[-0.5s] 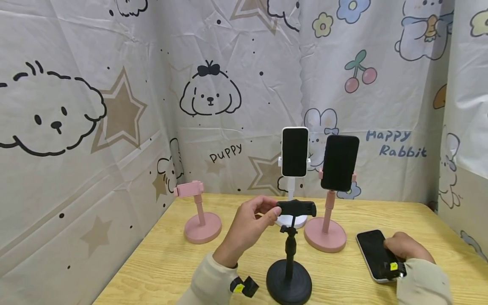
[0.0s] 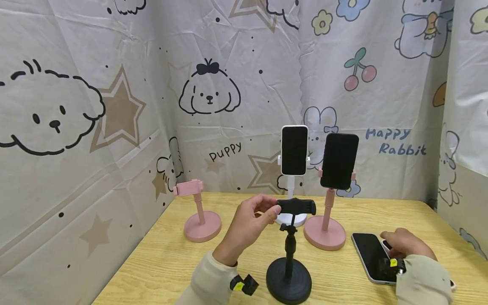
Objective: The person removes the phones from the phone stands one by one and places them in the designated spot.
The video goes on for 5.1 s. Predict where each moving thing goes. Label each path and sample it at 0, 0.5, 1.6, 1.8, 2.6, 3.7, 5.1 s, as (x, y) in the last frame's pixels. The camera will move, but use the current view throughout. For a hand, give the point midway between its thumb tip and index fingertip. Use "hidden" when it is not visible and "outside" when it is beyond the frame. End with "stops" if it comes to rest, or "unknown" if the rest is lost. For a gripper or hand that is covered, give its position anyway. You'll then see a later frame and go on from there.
black phone stand: (291, 251) (291, 251) (290, 252) (290, 252) (283, 249) (244, 222) (226, 216)
left hand: (273, 204) (274, 204) (286, 226) (286, 228) (280, 225) (241, 198) (221, 189)

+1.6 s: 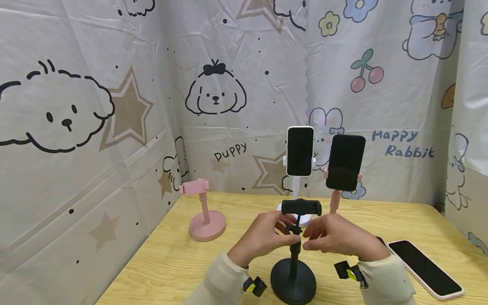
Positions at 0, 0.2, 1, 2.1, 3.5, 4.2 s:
black phone stand: (295, 252) (295, 252) (288, 249) (249, 222) (231, 216) (232, 212)
left hand: (291, 226) (291, 228) (286, 225) (246, 198) (227, 189) (220, 184)
right hand: (296, 239) (292, 242) (282, 236) (244, 208) (227, 203) (232, 206)

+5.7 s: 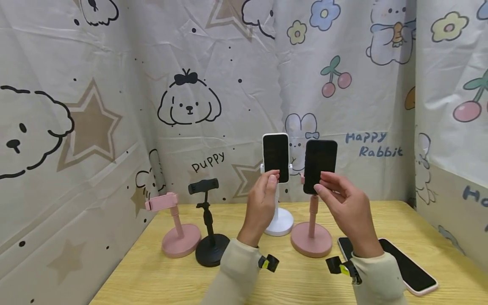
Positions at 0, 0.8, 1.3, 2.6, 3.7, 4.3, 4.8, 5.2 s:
phone in dark case: (320, 167) (320, 167) (320, 167) (309, 173) (285, 188) (278, 199) stops
dusty pink phone stand: (313, 219) (313, 219) (313, 220) (304, 227) (283, 245) (275, 257) stops
left hand: (271, 174) (292, 170) (295, 171) (285, 182) (262, 200) (254, 212) stops
right hand: (311, 180) (324, 176) (323, 176) (315, 184) (294, 199) (289, 210) (288, 211) (284, 205)

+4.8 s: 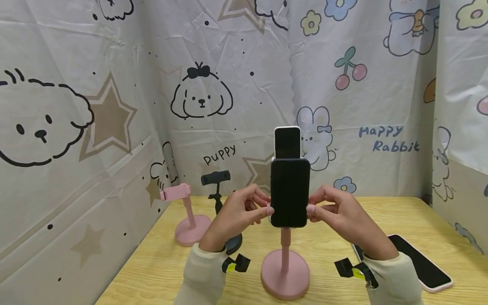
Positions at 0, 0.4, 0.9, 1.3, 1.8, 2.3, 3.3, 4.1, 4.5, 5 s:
right hand: (300, 204) (296, 198) (291, 189) (290, 188) (289, 188) (289, 187) (291, 186) (293, 189) (295, 190) (290, 191)

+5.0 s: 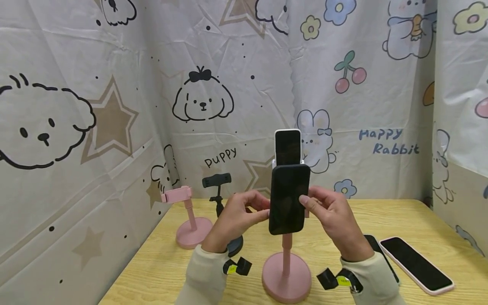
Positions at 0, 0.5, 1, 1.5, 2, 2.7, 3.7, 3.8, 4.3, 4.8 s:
phone in dark case: (289, 199) (282, 203) (288, 201) (305, 193) (347, 183) (342, 209) (335, 243) (335, 245) (338, 248) (339, 253)
right hand: (291, 193) (284, 196) (291, 192) (310, 186) (349, 177) (340, 201) (334, 235) (334, 236) (336, 233) (338, 233)

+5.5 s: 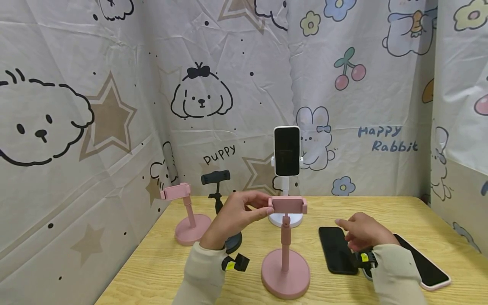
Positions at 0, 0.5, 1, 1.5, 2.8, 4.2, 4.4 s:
dusty pink phone stand: (286, 248) (286, 248) (286, 248) (284, 248) (234, 249) (202, 250) (202, 250)
left hand: (267, 203) (266, 203) (267, 203) (265, 203) (209, 206) (186, 181) (204, 178)
right hand: (331, 224) (311, 204) (298, 204) (293, 202) (236, 205) (224, 198) (244, 192)

